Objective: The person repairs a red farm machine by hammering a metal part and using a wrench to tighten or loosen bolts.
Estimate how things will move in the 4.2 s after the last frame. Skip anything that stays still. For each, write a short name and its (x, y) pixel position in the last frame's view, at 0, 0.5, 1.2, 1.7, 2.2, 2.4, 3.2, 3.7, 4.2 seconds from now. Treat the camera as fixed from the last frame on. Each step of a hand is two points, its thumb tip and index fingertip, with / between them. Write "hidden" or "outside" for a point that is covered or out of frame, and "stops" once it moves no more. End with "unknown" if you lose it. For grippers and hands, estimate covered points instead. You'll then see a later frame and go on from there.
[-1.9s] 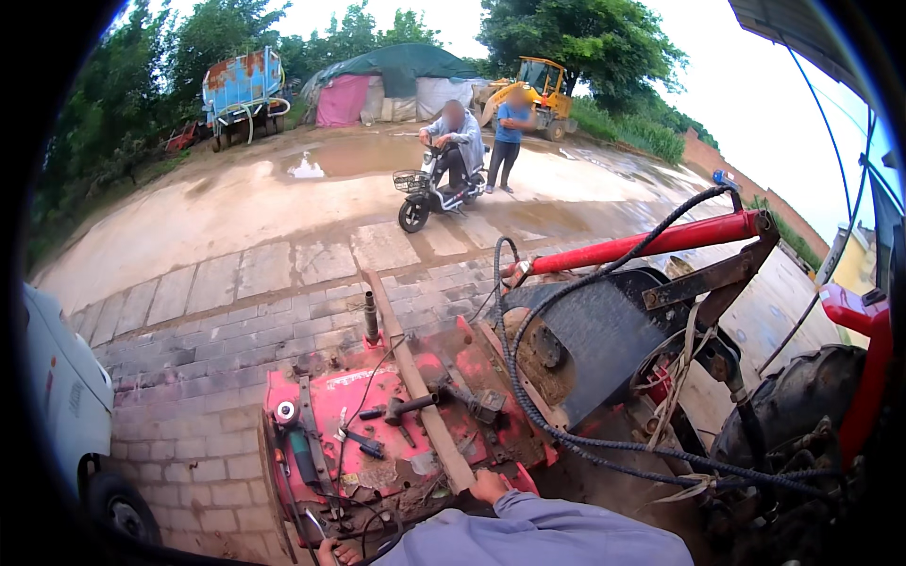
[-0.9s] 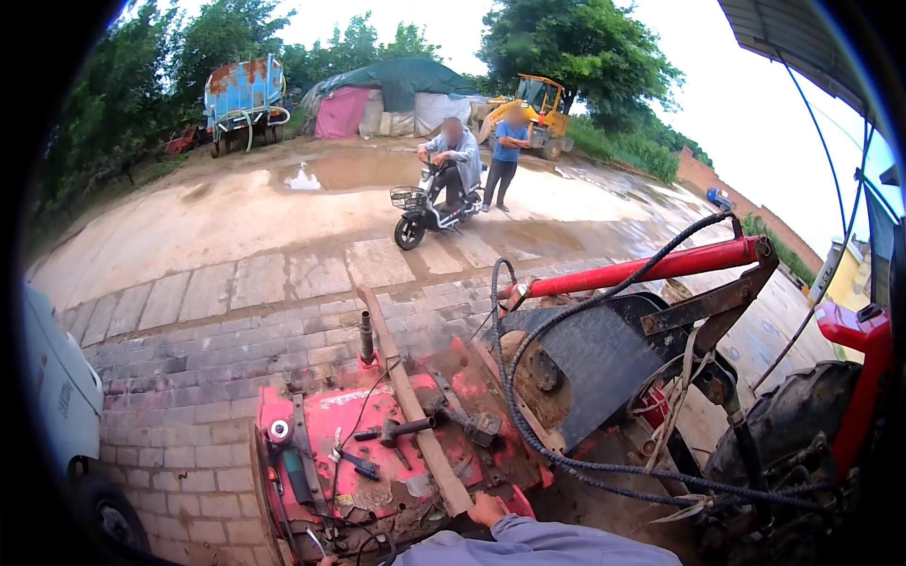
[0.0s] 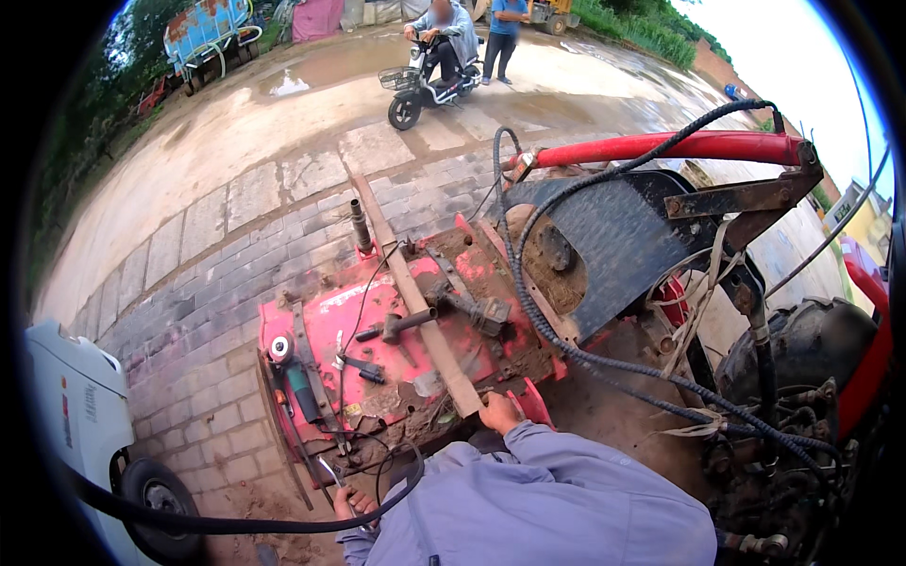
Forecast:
silver adjustable wrench: (344, 491) (346, 495) (348, 493) (347, 494) (374, 507) (390, 511) (392, 527) (403, 522) (404, 520)
left hand: (344, 487)/(347, 495) (348, 491)/(351, 500) (351, 488)/(352, 499) (351, 493)/(353, 503) (374, 504)/(379, 516) (389, 510)/(395, 521) (385, 523)/(395, 536) (402, 518)/(409, 526) (403, 515)/(410, 523)
right hand: (480, 405)/(484, 400) (479, 411)/(482, 407) (481, 410)/(483, 406) (480, 400)/(484, 407) (481, 386)/(489, 396) (477, 392)/(483, 402) stops

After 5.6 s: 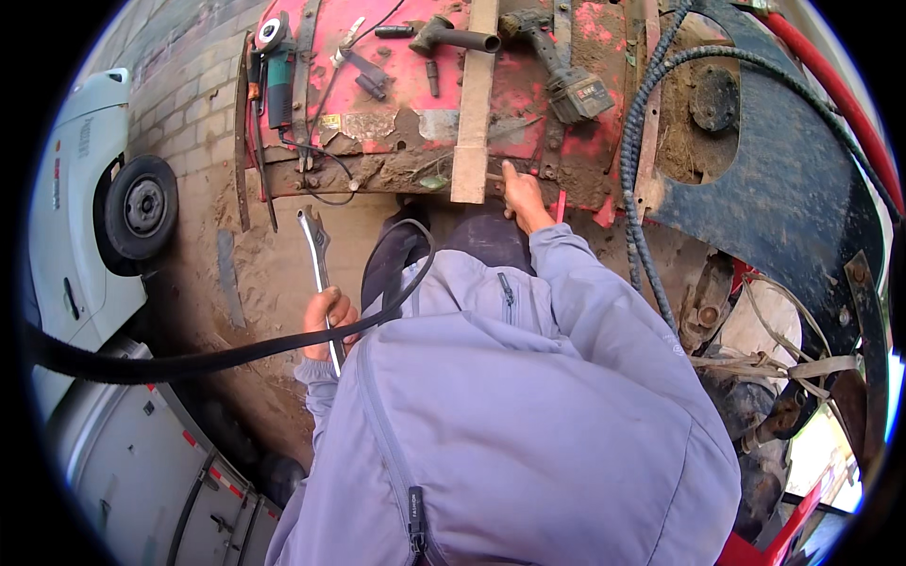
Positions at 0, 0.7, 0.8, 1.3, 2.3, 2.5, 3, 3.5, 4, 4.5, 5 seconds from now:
silver adjustable wrench: (324, 287) (319, 288) (320, 285) (321, 278) (326, 277) (328, 264) (326, 258) (329, 266) (324, 285) (337, 261) (326, 278)
left hand: (332, 285)/(330, 306) (327, 287)/(324, 306) (328, 283)/(325, 301) (328, 279)/(325, 297) (334, 280)/(331, 298) (335, 272)/(334, 287) (331, 264)/(329, 287) (337, 266)/(337, 289) (334, 277)/(333, 302) (345, 266)/(343, 286) (336, 278)/(333, 302)
right hand: (503, 165)/(499, 187) (499, 168)/(500, 183) (497, 172)/(499, 183) (498, 180)/(500, 173) (491, 177)/(493, 192) (488, 175)/(493, 188) (488, 184)/(487, 177) (497, 183)/(500, 175) stops

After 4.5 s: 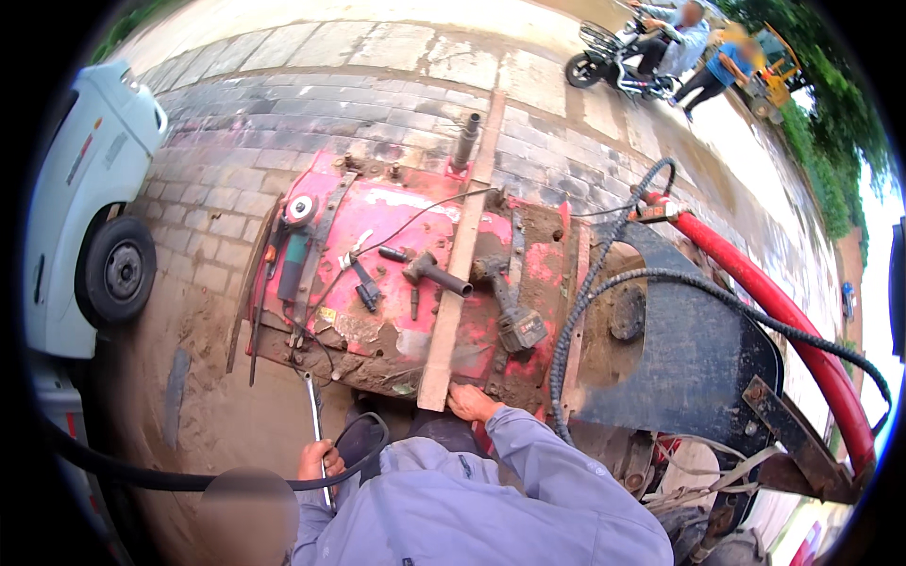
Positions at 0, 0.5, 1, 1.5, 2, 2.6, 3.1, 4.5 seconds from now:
silver adjustable wrench: (319, 436) (309, 447) (318, 440) (320, 440) (322, 435) (324, 430) (334, 429) (340, 430)
left hand: (325, 442)/(321, 457) (318, 449)/(314, 467) (325, 443)/(319, 459) (328, 443)/(322, 458) (331, 440)/(323, 453) (333, 435)/(326, 447) (342, 435)/(335, 446) (349, 438)/(344, 446)

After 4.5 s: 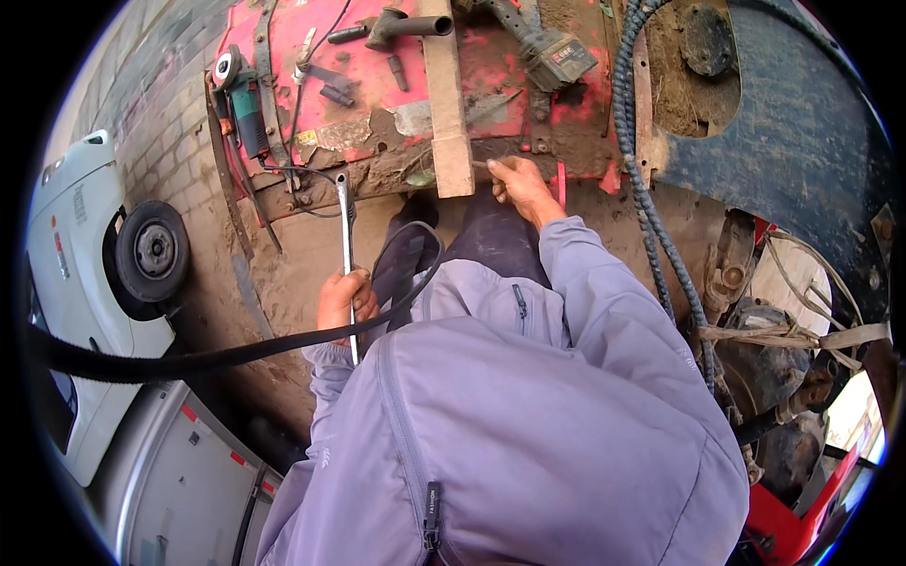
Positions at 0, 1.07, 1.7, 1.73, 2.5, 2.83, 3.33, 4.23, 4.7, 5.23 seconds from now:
silver adjustable wrench: (348, 266) (351, 269) (343, 269) (345, 269) (356, 272) (356, 280) (350, 278) (353, 270) (353, 271) (379, 239)
left hand: (361, 272)/(359, 283) (366, 281)/(362, 289) (357, 280)/(354, 288) (358, 281)/(356, 289) (372, 282)/(370, 289) (374, 290)/(372, 294) (366, 291)/(364, 298) (368, 287)/(366, 293) (369, 277)/(367, 283) (394, 248)/(387, 256)
right hand: (488, 162)/(488, 172) (492, 153)/(492, 166) (488, 159)/(490, 167) (488, 162)/(490, 170) (500, 174)/(500, 166) (505, 175)/(504, 168) (507, 174)/(503, 167) (506, 176)/(502, 170) (497, 180)/(506, 169) (500, 168)/(501, 174)

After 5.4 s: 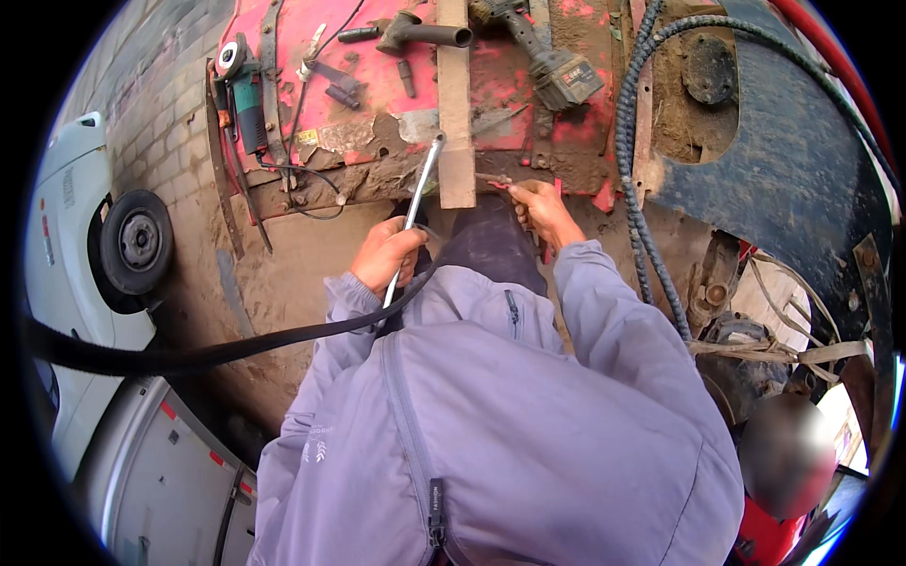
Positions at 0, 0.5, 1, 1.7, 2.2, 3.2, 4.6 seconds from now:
silver adjustable wrench: (409, 222) (449, 217) (459, 195) (507, 254) (520, 249) (532, 244) (520, 237)
left hand: (424, 235)/(415, 240) (460, 224)/(451, 232) (474, 201)/(455, 208) (522, 256)/(528, 256) (529, 248)/(531, 253) (535, 242)/(540, 247) (544, 253)/(543, 265)
right hand: (512, 189)/(510, 195) (505, 183)/(498, 195) (434, 306)/(426, 295) (513, 195)/(511, 207) (505, 195)/(507, 203) (499, 191)/(519, 193) (446, 37)/(445, 15)

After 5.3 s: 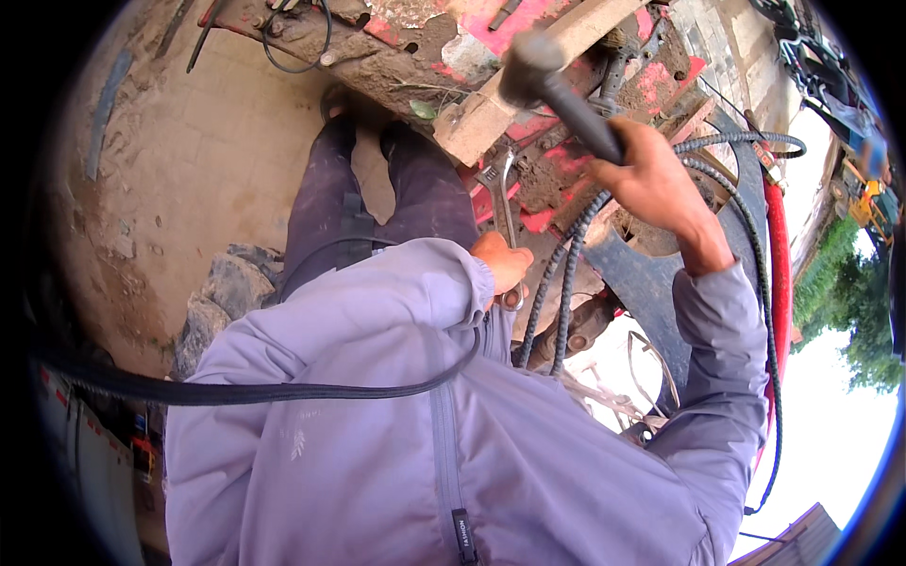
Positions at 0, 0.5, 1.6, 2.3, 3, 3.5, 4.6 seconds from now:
silver adjustable wrench: (505, 229) (506, 227) (499, 227) (492, 229) stops
black-handled hammer: (563, 99) (541, 85) (546, 117) (560, 130) (531, 166) (547, 163) (565, 154)
left hand: (523, 257)/(514, 269) (525, 253)/(516, 265) (520, 249)/(511, 259) (509, 255)/(503, 263) (509, 261)/(502, 267) (510, 257)/(502, 264) (502, 255)/(495, 262)
right hand: (593, 166)/(603, 145) (567, 154)/(587, 139) (572, 175)/(596, 166) (567, 210)/(596, 195) (557, 218)/(575, 208) (556, 218)/(579, 204) (560, 215)/(589, 197)

